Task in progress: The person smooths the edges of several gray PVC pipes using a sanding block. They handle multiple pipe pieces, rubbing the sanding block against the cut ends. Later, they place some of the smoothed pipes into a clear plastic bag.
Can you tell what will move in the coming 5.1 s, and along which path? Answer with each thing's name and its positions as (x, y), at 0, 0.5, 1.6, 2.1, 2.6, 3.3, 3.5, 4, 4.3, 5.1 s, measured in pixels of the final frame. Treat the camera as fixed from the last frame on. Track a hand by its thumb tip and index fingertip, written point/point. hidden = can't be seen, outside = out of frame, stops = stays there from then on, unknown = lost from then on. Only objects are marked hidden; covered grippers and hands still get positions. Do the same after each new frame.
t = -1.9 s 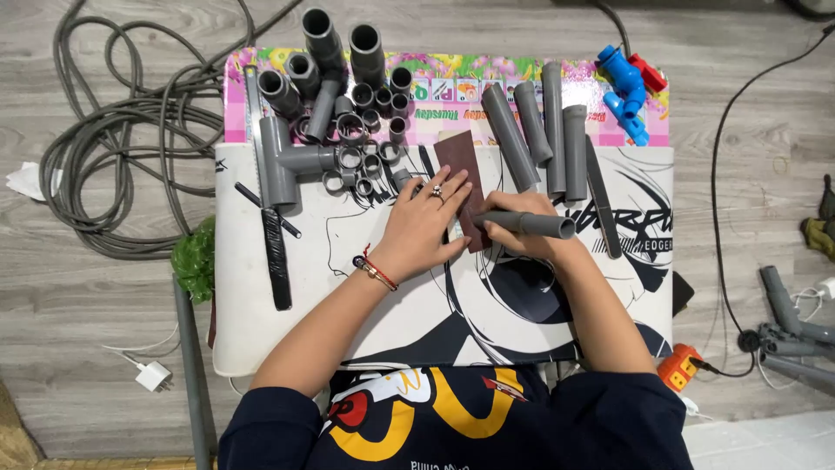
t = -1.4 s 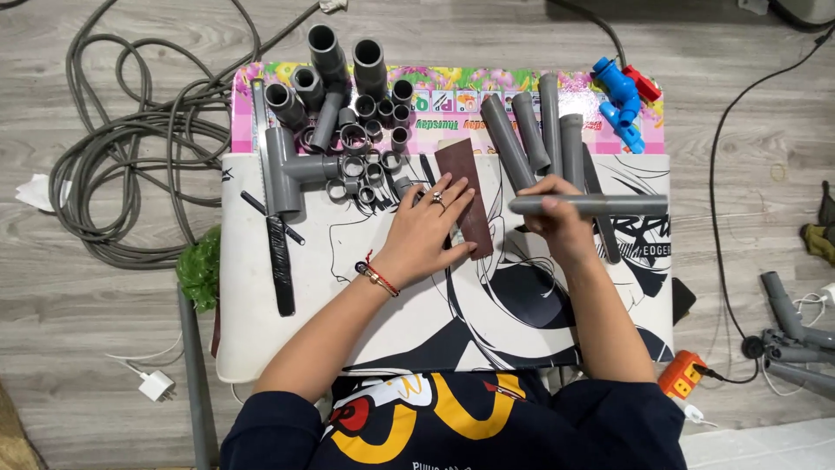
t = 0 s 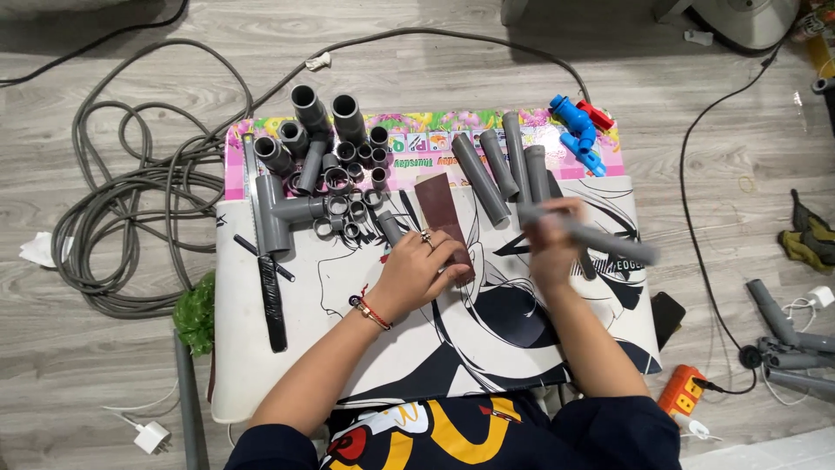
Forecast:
gray PVC pipe with an angled cut end: (590, 236) (514, 275) (565, 190) (580, 212) (596, 237) (424, 241) (428, 241) (434, 248) stops
left hand: (468, 268)/(460, 250) (459, 251)/(456, 248) (455, 251)/(454, 250) (458, 253)/(456, 247) (458, 249)/(454, 237) (412, 217)/(437, 229) (425, 219)/(445, 226) (455, 249)/(456, 226) (443, 245)/(453, 233) (442, 243)/(456, 235)
right hand: (534, 208)/(545, 213) (471, 265)/(463, 244) (552, 193)/(530, 198) (816, 295)/(812, 281) (547, 212)/(558, 204) (470, 259)/(473, 238) (480, 250)/(479, 233) (488, 231)/(493, 225) (556, 219)/(500, 211) (468, 272)/(462, 230)

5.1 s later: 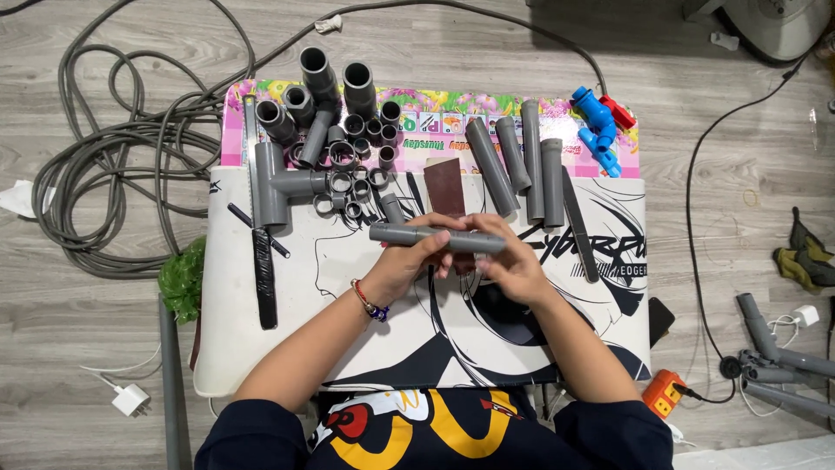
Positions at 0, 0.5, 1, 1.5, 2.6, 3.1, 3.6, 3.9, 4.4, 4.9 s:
gray PVC pipe with an angled cut end: (438, 239) (527, 240) (516, 215) (516, 233) (502, 237) (499, 232) (497, 247) (497, 246) (491, 235) (495, 239)
left hand: (450, 233)/(464, 225) (459, 249)/(456, 194) (454, 252)/(448, 188) (453, 257)/(450, 192) (449, 254)/(445, 186) (449, 259)/(444, 188) (438, 254)/(442, 185) stops
right hand: (474, 265)/(472, 221) (492, 231)/(491, 222) (473, 217)/(465, 211) (475, 235)/(463, 230) (462, 237)/(466, 225) (451, 230)/(459, 209) (460, 237)/(468, 227) (461, 235)/(469, 224) (448, 238)/(458, 230) (445, 229)/(455, 214)

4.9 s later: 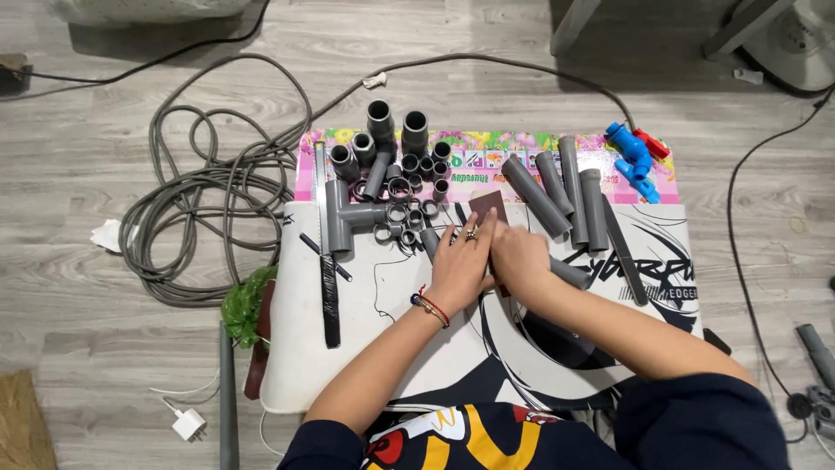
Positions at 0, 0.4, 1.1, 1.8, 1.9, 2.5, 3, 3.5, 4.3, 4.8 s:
gray PVC pipe with an angled cut end: (541, 262) (544, 270) (560, 253) (562, 275) (560, 276) (552, 293) (544, 281) (704, 325) (761, 301) (718, 324)
left hand: (490, 277)/(491, 211) (488, 277)/(491, 211) (527, 266)/(508, 209) (523, 265)/(506, 267) (526, 269)/(512, 266) (509, 256)/(535, 247) outside (317, 340)/(257, 325) (309, 334)/(279, 317) (311, 326)/(290, 326)
right hand: (493, 254)/(502, 239) (502, 251)/(508, 243) (574, 222)/(569, 223) (566, 238)/(551, 251) (574, 232)/(555, 241) (549, 235)/(535, 244) (553, 242)/(552, 251) (752, 334)/(773, 333) (769, 318)/(775, 303) (713, 319)/(711, 304)

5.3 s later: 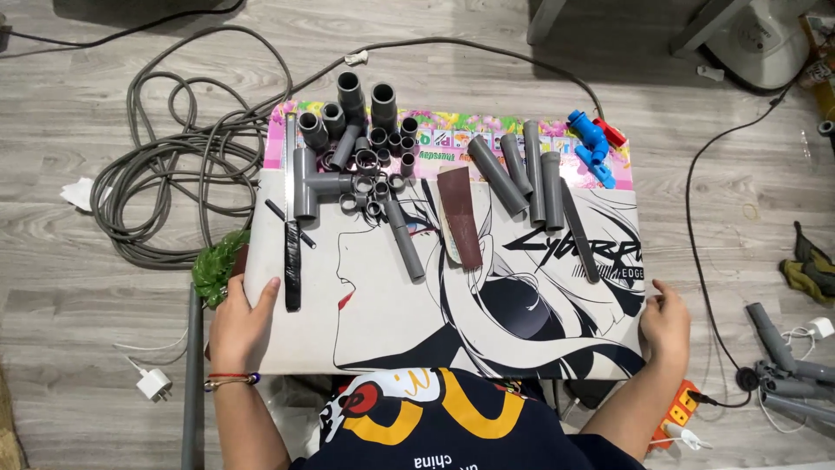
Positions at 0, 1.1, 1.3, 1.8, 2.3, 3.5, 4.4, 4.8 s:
gray PVC pipe with an angled cut end: hidden (491, 222) (483, 218) (480, 218) (474, 217) (458, 209) (491, 225) (470, 215)
left hand: (272, 280)/(249, 280) (493, 244)/(490, 229) (483, 233)/(480, 217) (478, 236)/(472, 211) (478, 234)/(469, 211) (453, 218)/(459, 198) (474, 246)/(481, 220) (450, 235)/(460, 213)
right hand: (656, 301)/(655, 281) (527, 195)/(506, 180) (516, 193)/(507, 183) (504, 195)/(513, 185) (502, 196)/(519, 188) (429, 286)/(404, 257) (533, 188)/(513, 180) (525, 195)/(515, 186)

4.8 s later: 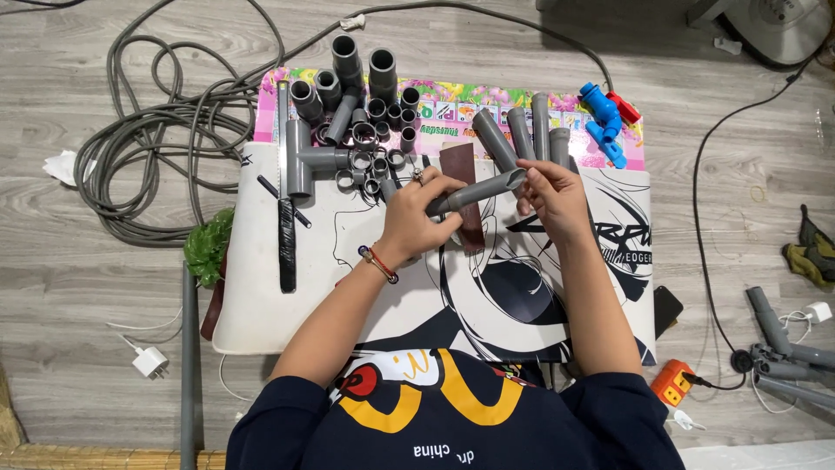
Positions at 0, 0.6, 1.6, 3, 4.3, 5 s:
gray PVC pipe with an angled cut end: (472, 193) (463, 196) (455, 198) (464, 194) (466, 196) (463, 180)
left hand: (451, 214)/(463, 191) (446, 212)/(457, 192) (445, 207)/(452, 190) (437, 209)/(455, 187) (442, 211)/(456, 189) (437, 202)/(452, 175)
right hand: (531, 172)/(521, 163) (520, 176)/(512, 184) (512, 184)/(518, 196) (524, 175)/(515, 200) (539, 164)/(501, 180) (556, 158)/(533, 171)

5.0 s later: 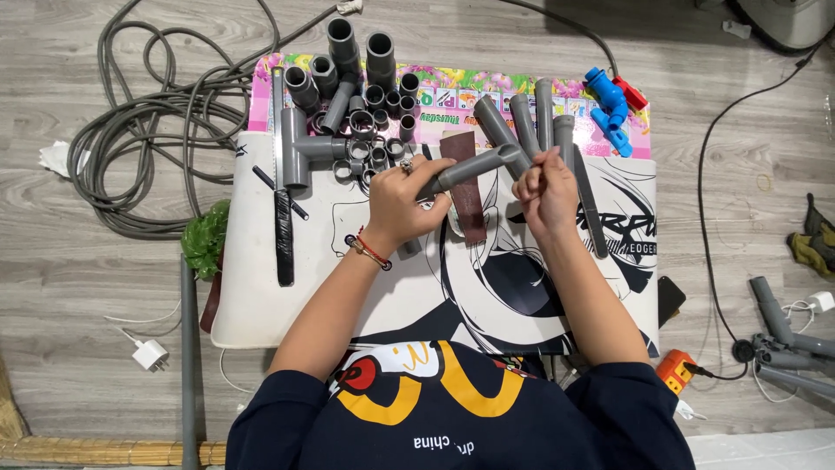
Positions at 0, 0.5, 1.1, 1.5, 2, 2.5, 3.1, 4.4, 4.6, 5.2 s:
gray PVC pipe with an angled cut end: (463, 171) (542, 159) (551, 164) (579, 165) (556, 187) (562, 189) (558, 187) (512, 220) stops
reddish-brown folded sandpaper: (465, 188) (464, 187) (463, 188) (466, 175) (463, 167) (450, 149) (450, 156) (476, 203) stops
left hand: (437, 195)/(452, 166) (484, 211)/(482, 157) (480, 251)/(475, 188) (477, 250)/(481, 240) (460, 219)/(456, 180) (445, 183)/(459, 169) (443, 186)/(457, 184) (467, 223)/(468, 198) stops
right hand: (559, 148)/(535, 161) (533, 171)/(529, 139) (530, 183)/(546, 143) (587, 160)/(562, 154) (563, 179)/(536, 166) (570, 180)/(544, 172) (553, 184)/(539, 167) (494, 203)/(503, 211) stops

